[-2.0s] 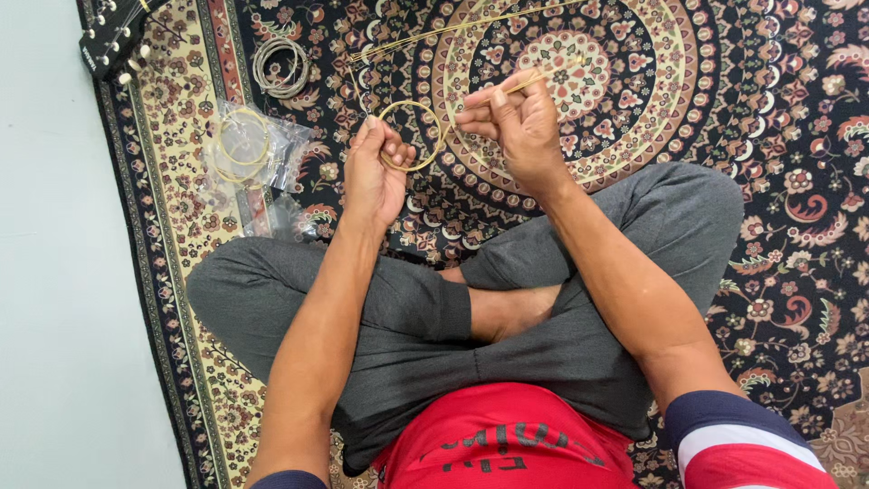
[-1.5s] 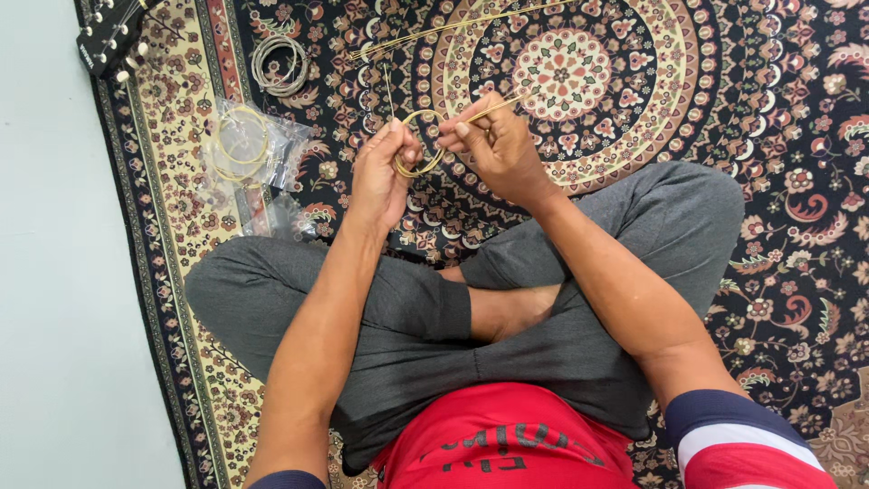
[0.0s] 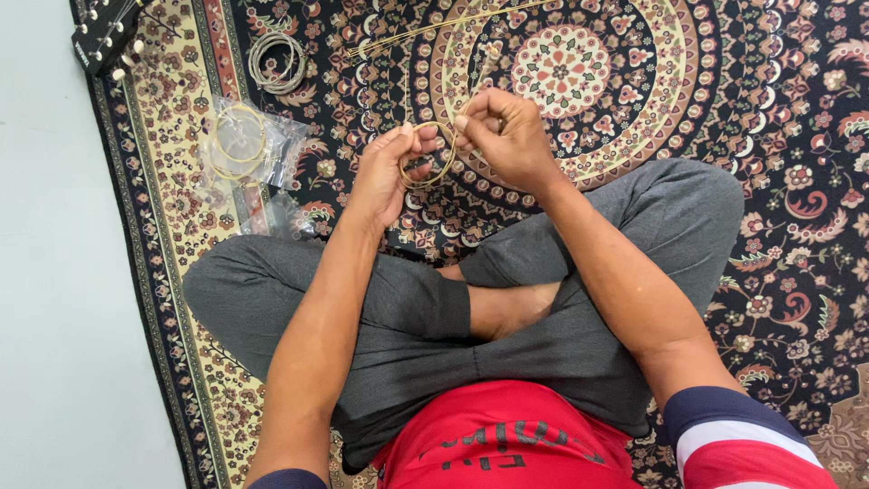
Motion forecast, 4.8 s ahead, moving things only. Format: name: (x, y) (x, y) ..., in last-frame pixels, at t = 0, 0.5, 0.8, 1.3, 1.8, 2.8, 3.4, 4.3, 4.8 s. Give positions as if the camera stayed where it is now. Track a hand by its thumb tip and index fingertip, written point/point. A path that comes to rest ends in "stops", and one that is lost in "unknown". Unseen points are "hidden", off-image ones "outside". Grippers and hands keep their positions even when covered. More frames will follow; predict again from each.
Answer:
coiled gold guitar strings: (425, 152) (423, 149) (419, 145) (425, 153) (426, 150) (411, 132) (412, 130) (414, 130) (402, 122)
left hand: (411, 128)/(418, 149) (396, 123)/(405, 138) (394, 124)/(402, 134) (403, 122)/(413, 140) (401, 120)/(409, 144) (377, 115)/(384, 124) (380, 118)/(381, 128) (377, 111)/(386, 126) (359, 108)/(371, 119)
right hand: (455, 122)/(459, 123) (472, 101)/(480, 103) (470, 106)/(481, 106) (453, 133)/(451, 131) (450, 141)/(436, 128) (473, 124)/(466, 107) (458, 133)/(452, 123) (472, 110)/(461, 110) (497, 90)/(499, 94)

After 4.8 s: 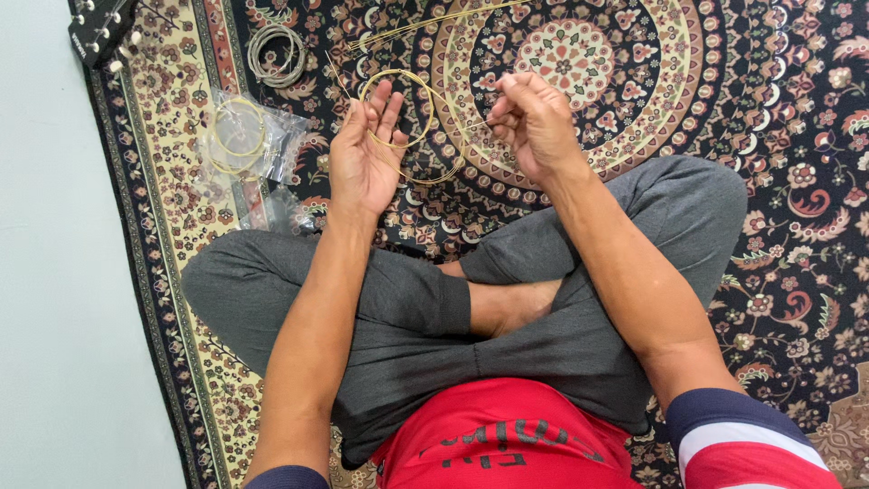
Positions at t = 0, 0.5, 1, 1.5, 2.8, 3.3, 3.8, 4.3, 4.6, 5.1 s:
coiled gold guitar strings: (403, 117) (404, 118) (419, 128) (418, 119) (375, 90) (373, 87) (384, 114) (397, 104) (393, 105) (414, 98)
left hand: (359, 102)/(372, 114) (364, 105)/(376, 108) (382, 107)/(393, 124) (379, 108)/(392, 119) (339, 100)/(355, 108) (337, 101)/(354, 108) (362, 101)/(380, 81) (389, 107)/(400, 104) (377, 107)/(389, 108) (379, 106)/(391, 102)
right hand: (500, 85)/(502, 89) (469, 111)/(469, 103) (440, 120)/(433, 120) (436, 130)/(427, 126) (458, 145)/(479, 106) (416, 163)/(418, 127) (429, 139)/(422, 135) (437, 127)/(428, 123) (437, 140)/(419, 134) (442, 143)/(420, 129)

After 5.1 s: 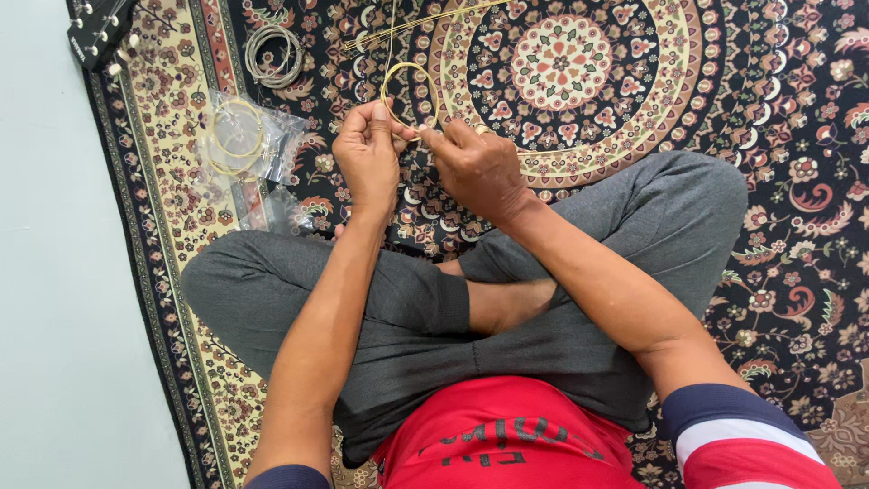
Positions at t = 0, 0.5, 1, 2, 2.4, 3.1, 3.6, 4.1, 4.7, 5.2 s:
coiled gold guitar strings: (411, 98) (413, 103) (425, 100) (403, 96) (418, 103) (467, 175) (464, 182) (470, 206) (465, 199) (456, 191)
left hand: (376, 106)/(389, 101) (382, 108)/(386, 110) (393, 109)/(399, 116) (379, 101)/(385, 105) (403, 111)/(409, 115) (454, 163)/(448, 177) (454, 162)/(448, 175) (465, 188)/(460, 195) (453, 176)/(450, 185) (446, 162)/(441, 173)
right hand: (439, 143)/(418, 129) (440, 145)/(424, 129) (441, 141)/(420, 127) (452, 150)/(444, 158) (439, 151)/(440, 155) (449, 128)/(446, 133) (487, 96)/(484, 101) (464, 139)/(474, 153) (483, 116)/(501, 137) (492, 134)/(498, 151)

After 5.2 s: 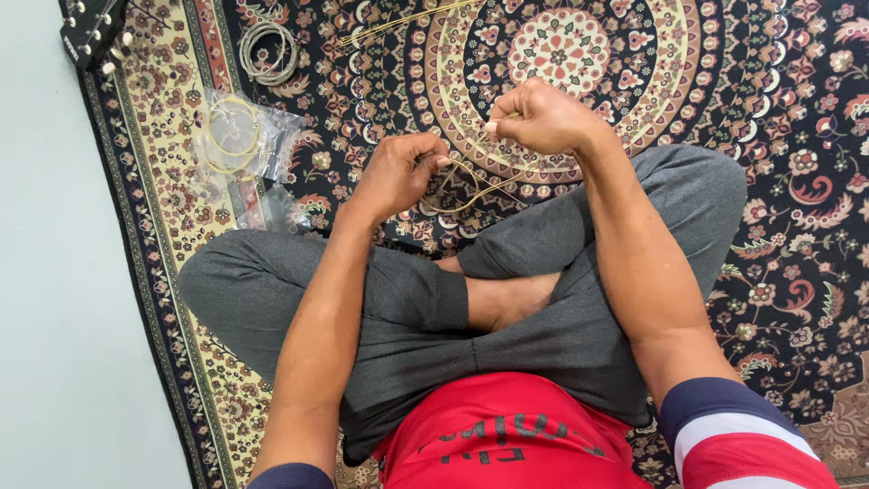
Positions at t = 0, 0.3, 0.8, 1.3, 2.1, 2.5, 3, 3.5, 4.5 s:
coiled gold guitar strings: (454, 186) (452, 182) (449, 182) (442, 175) (414, 178) (406, 179) (405, 144) (404, 102) (397, 84)
left hand: (443, 156)/(439, 168) (441, 153)/(435, 166) (438, 151)/(434, 165) (433, 144)/(429, 156) (412, 140)/(405, 155) (402, 143)/(401, 152) (388, 112)/(393, 109) (365, 101)/(380, 92) (406, 108)/(400, 82)
right hand: (489, 128)/(496, 145) (492, 111)/(500, 128) (510, 77)/(511, 91) (553, 44)/(542, 45) (526, 98)/(544, 35) (458, 146)/(456, 156) (458, 143)/(445, 144) (464, 121)/(457, 119) (442, 125)/(437, 130)

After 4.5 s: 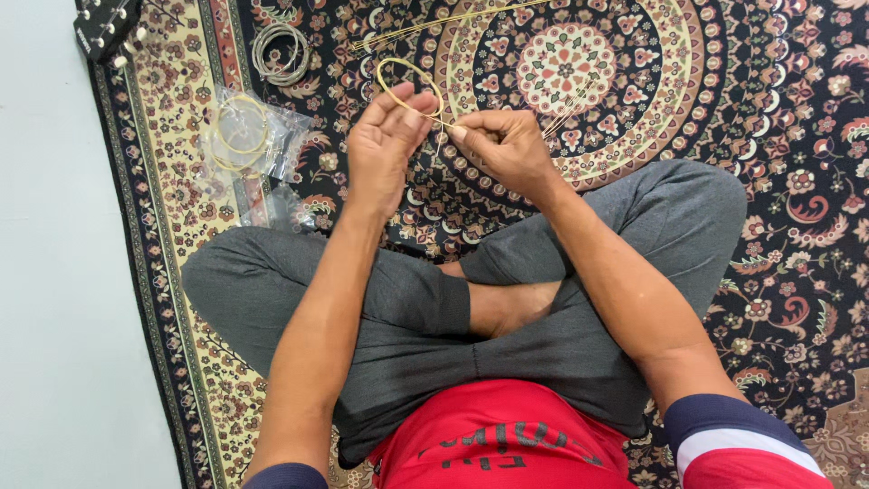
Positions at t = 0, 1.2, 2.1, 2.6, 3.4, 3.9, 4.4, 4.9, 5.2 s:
coiled gold guitar strings: (410, 90) (386, 108) (392, 99) (392, 95) (443, 99) (453, 99) (443, 97) (420, 97) (428, 98)
left hand: (418, 114)/(413, 88) (422, 117)/(421, 114) (414, 124)/(422, 123) (401, 127)/(417, 125) (409, 111)/(418, 114) (423, 115)/(427, 118) (418, 106)/(427, 109) (402, 102)/(409, 105) (419, 114)/(428, 120)
right hand: (452, 132)/(447, 137) (455, 125)/(442, 120) (495, 105)/(477, 104) (496, 101)/(482, 102) (450, 132)/(436, 120) (453, 125)/(444, 117) (446, 137)/(435, 129) (456, 139)/(451, 140) (449, 143)/(451, 140)

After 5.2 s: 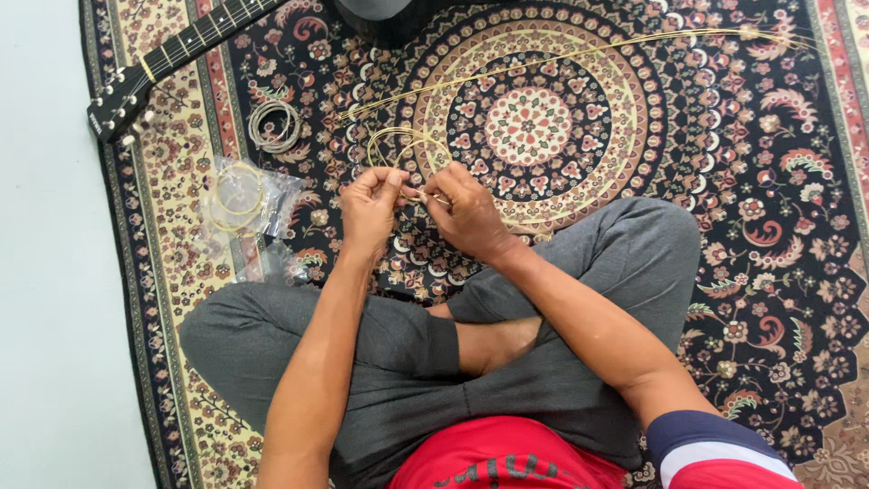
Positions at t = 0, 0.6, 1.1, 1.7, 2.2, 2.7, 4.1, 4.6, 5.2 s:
coiled gold guitar strings: (406, 158) (398, 156) (398, 169) (441, 216) (444, 209) (442, 204) (408, 241) (403, 191) (396, 170)
left hand: (399, 171)/(407, 175) (399, 172)/(405, 177) (398, 182)/(403, 189) (430, 220)/(433, 223) (436, 230)/(438, 227) (423, 211)/(423, 217) (403, 214)/(410, 217) (379, 173)/(381, 166) (378, 168)/(360, 146)
right hand: (427, 195)/(428, 192) (437, 198)/(433, 201) (439, 225)/(423, 213) (442, 184)/(442, 171) (456, 176)/(443, 178) (501, 135)/(488, 137) (474, 182)/(471, 185) (448, 198)/(442, 202) (448, 187)/(443, 194)

